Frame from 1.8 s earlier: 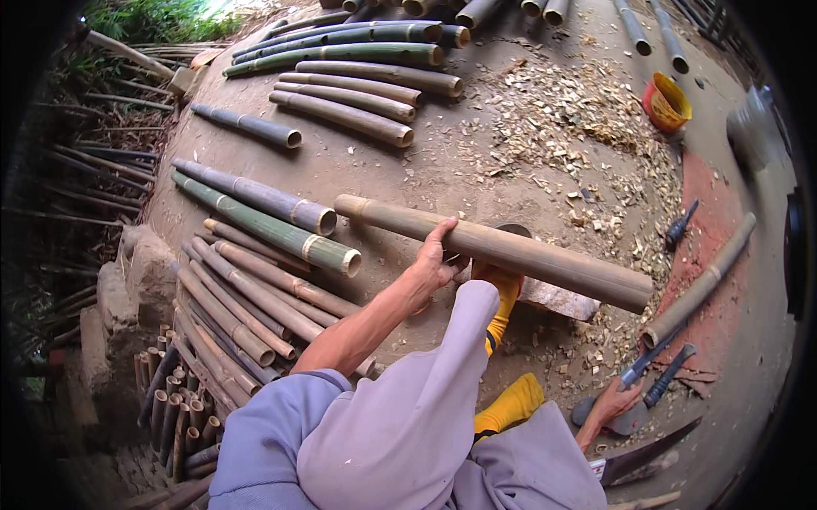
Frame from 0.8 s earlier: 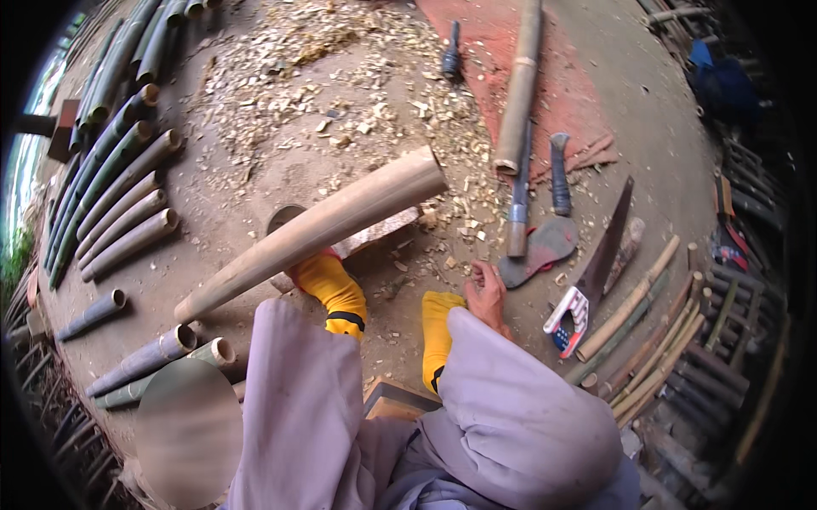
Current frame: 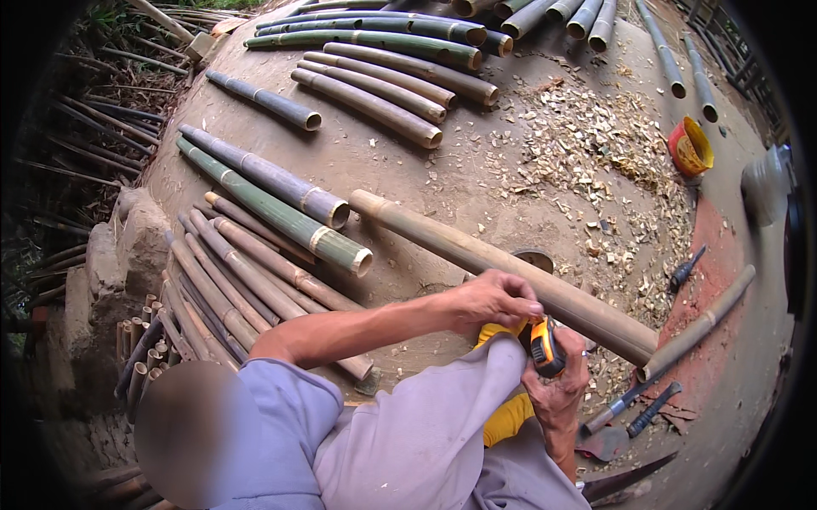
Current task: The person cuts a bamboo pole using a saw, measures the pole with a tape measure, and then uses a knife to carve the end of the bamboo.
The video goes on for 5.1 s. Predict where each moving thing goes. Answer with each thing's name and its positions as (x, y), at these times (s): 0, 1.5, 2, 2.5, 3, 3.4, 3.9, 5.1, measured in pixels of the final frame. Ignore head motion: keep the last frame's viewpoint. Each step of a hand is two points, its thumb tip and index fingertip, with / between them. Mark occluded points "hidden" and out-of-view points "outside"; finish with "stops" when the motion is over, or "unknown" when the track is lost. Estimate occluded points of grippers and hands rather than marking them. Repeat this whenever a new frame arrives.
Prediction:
tan bamboo pole: (504, 270) (478, 276) (495, 326) (471, 323) (465, 248) (459, 247) (489, 263) (498, 263)
long machete with grey handle collar: (622, 404) (622, 404) (622, 404) (622, 404) (633, 390) (606, 411) (612, 338) (653, 337)
orange and black tape measure: (545, 347) (586, 404) (527, 392) (544, 462) (567, 446) stops
left hand: (538, 306)/(531, 308) (337, 168)/(331, 182) (466, 288)/(454, 298) (422, 267)/(431, 286) (396, 160)/(424, 153) (418, 196)/(434, 149) (487, 212)/(484, 125) (510, 243)/(521, 128)
right hand: (533, 363)/(558, 330) (613, 430)/(649, 402) (496, 402)/(523, 386) (514, 459)/(531, 453) (595, 402)/(628, 399) (580, 415)/(601, 410) (567, 366)/(588, 365) (581, 381)/(601, 377)

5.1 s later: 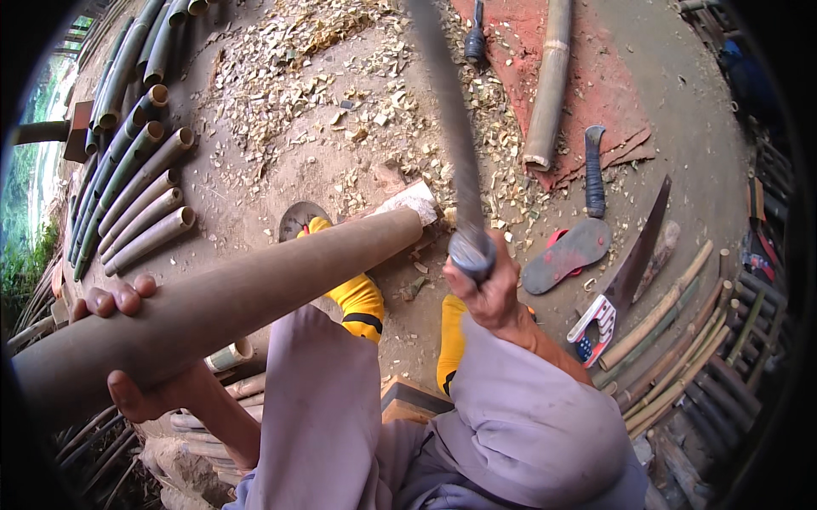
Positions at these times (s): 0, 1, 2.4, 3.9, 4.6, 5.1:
long machete with grey handle collar: (457, 153) (451, 162) (416, 213) (391, 195) (391, 189) (400, 193)
left hand: (119, 390)/(83, 300) (109, 421)/(67, 326) (88, 374)/(72, 316) (72, 354)/(71, 302) (92, 390)/(68, 318) (98, 400)/(65, 315)
right hand: (440, 270)/(465, 238) (424, 269)/(447, 240) (422, 260)/(440, 242) (424, 262)/(441, 243) stops

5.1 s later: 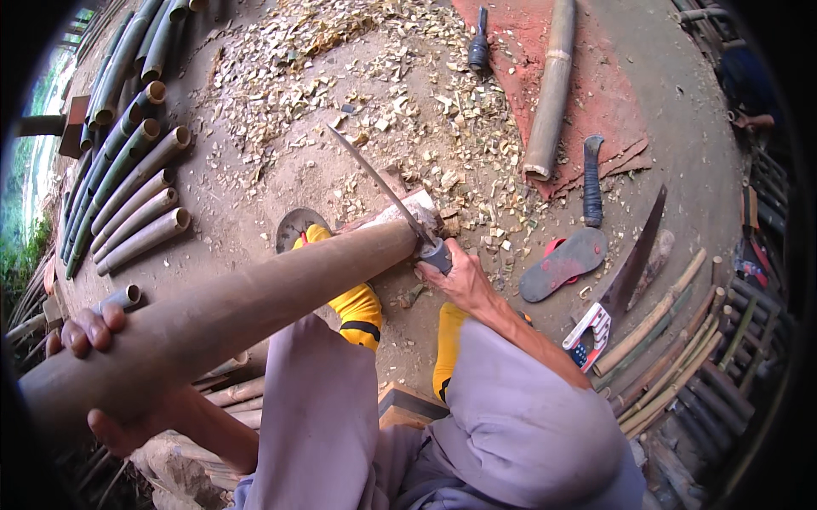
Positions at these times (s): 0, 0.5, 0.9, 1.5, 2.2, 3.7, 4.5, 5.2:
tan bamboo pole: (223, 315) (214, 299) (214, 313) (218, 315) (218, 306) (326, 223) (184, 255) (220, 260)
long machete with grey handle collar: (393, 198) (387, 191) (382, 191) (396, 160) (380, 192) (418, 142) (427, 181) (403, 155)
left hand: (98, 420)/(59, 331) (68, 380)/(58, 317) (93, 420)/(57, 347) (113, 452)/(53, 361) (74, 399)/(55, 337) (257, 263)/(277, 252) (98, 261)/(95, 207) (161, 267)/(139, 218)
right hand: (421, 266)/(439, 250) (420, 268)/(436, 253) (410, 262)/(428, 248) (416, 272)/(432, 251) (408, 265)/(428, 249) (443, 236)/(454, 234) (447, 274)/(467, 249) (417, 279)/(442, 250)

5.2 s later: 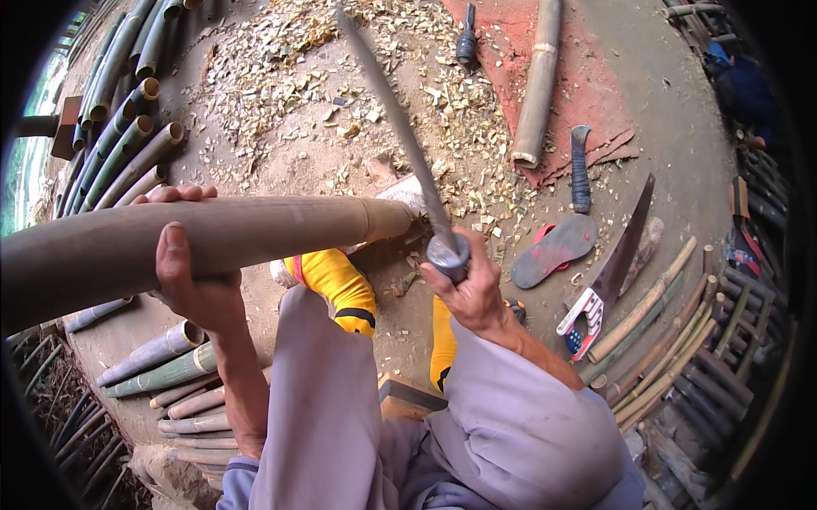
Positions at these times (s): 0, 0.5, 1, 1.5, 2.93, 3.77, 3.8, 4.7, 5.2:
tan bamboo pole: (230, 235) (232, 238) (227, 255) (226, 256) (214, 267) (219, 272) (220, 271) (220, 263) (220, 273)
long machete with grey handle collar: (410, 147) (473, 139) (423, 210) (416, 157) (379, 147) (392, 167) (394, 153) (392, 150) (390, 140)
left hand: (171, 236)/(150, 190) (185, 243)/(149, 186) (192, 290)/(152, 199) (153, 302)/(124, 219) (133, 283)/(129, 244) (154, 311)/(125, 242) (154, 312)/(125, 243) (132, 309)/(110, 247) (141, 339)/(117, 253)
right hand: (421, 267)/(445, 239) (426, 260)/(450, 233) (421, 257)/(438, 241) (424, 258)/(447, 229) (403, 258)/(426, 227) (421, 253)/(438, 234) (421, 254)/(439, 234) (414, 246)/(432, 226) (412, 265)/(427, 243)

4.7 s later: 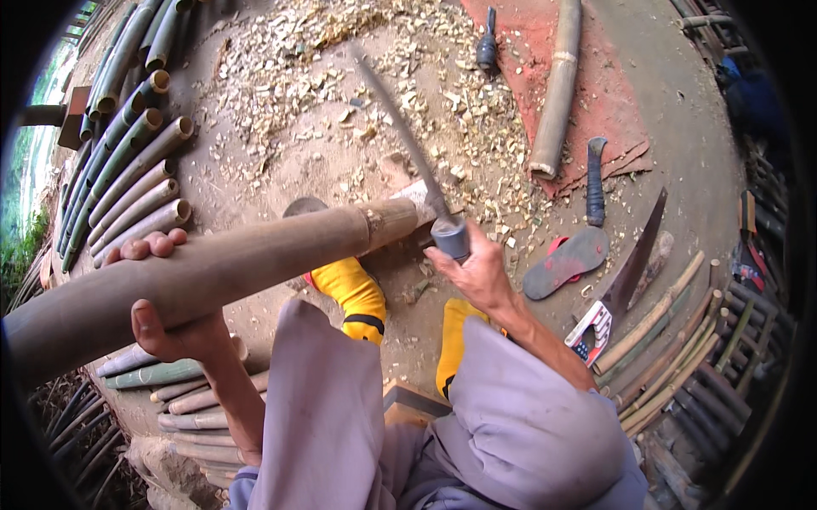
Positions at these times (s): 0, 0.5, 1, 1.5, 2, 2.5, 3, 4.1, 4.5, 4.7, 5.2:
tan bamboo pole: (232, 266) (232, 276) (227, 262) (230, 273) (230, 290) (238, 271) (237, 286) (235, 277) (234, 290) (237, 289) (243, 291)
long machete with grey handle collar: (414, 153) (412, 142) (405, 165) (416, 144) (467, 144) (467, 139) (497, 146) (406, 190) (400, 180) (424, 148) (474, 138)
left hand: (138, 314)/(115, 246) (148, 344)/(122, 253) (123, 277)/(119, 235) (139, 313)/(117, 250) (153, 346)/(110, 256) (122, 321)/(103, 256) (146, 363)/(106, 268) (119, 334)/(96, 258) (151, 393)/(91, 271) (152, 391)/(92, 273) (167, 417)/(92, 273)
right hand: (432, 253)/(451, 233) (429, 272)/(445, 250) (431, 262)/(449, 231) (432, 253)/(452, 232) (438, 263)/(458, 245) (442, 255)/(460, 235) (438, 258)/(453, 240) (431, 255)/(446, 241) (432, 258)/(448, 243) (438, 266)/(453, 249) (440, 259)/(454, 245)

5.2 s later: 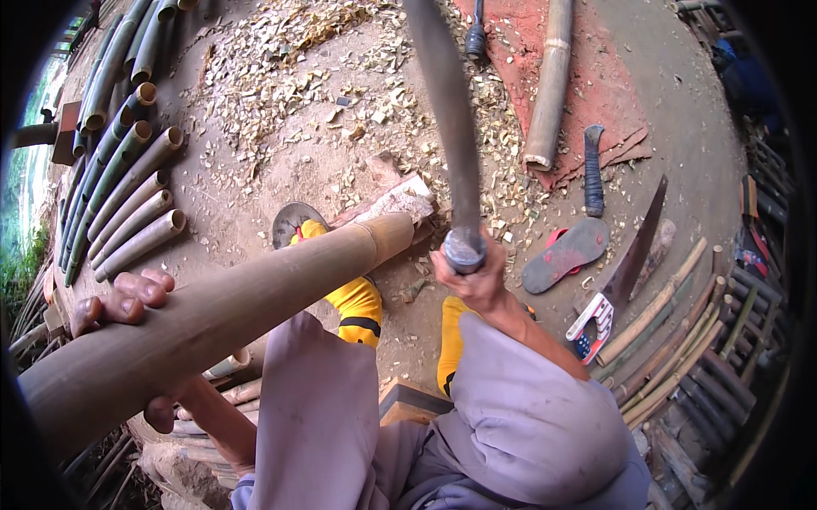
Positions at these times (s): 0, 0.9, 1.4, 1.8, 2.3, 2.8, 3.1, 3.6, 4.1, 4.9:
tan bamboo pole: (230, 310) (221, 299) (201, 272) (166, 178) (246, 272) (295, 311) (290, 310) (291, 320) (280, 326) (287, 325)
long machete with grey handle collar: (456, 134) (412, 132) (434, 146) (603, 73) hidden (289, 326) (278, 346) (297, 380) (285, 418) (294, 406)
left hand: (170, 433)/(88, 307) (118, 417)/(72, 310) (283, 275)/(221, 212) (195, 199)/(213, 191) (223, 266)/(293, 276) (285, 363)/(343, 363) (286, 375)/(339, 374) (287, 391)/(338, 391) (280, 396)/(328, 398) (288, 393)/(344, 403)
right hand: (428, 259)/(442, 244) (419, 261)/(437, 237) (432, 247)/(448, 229) (572, 196)/(592, 181) (686, 340)/(715, 291) (392, 386)/(395, 364) (381, 383)/(389, 370) (379, 382)/(372, 365) (372, 396)/(357, 381) (378, 393)/(375, 379)

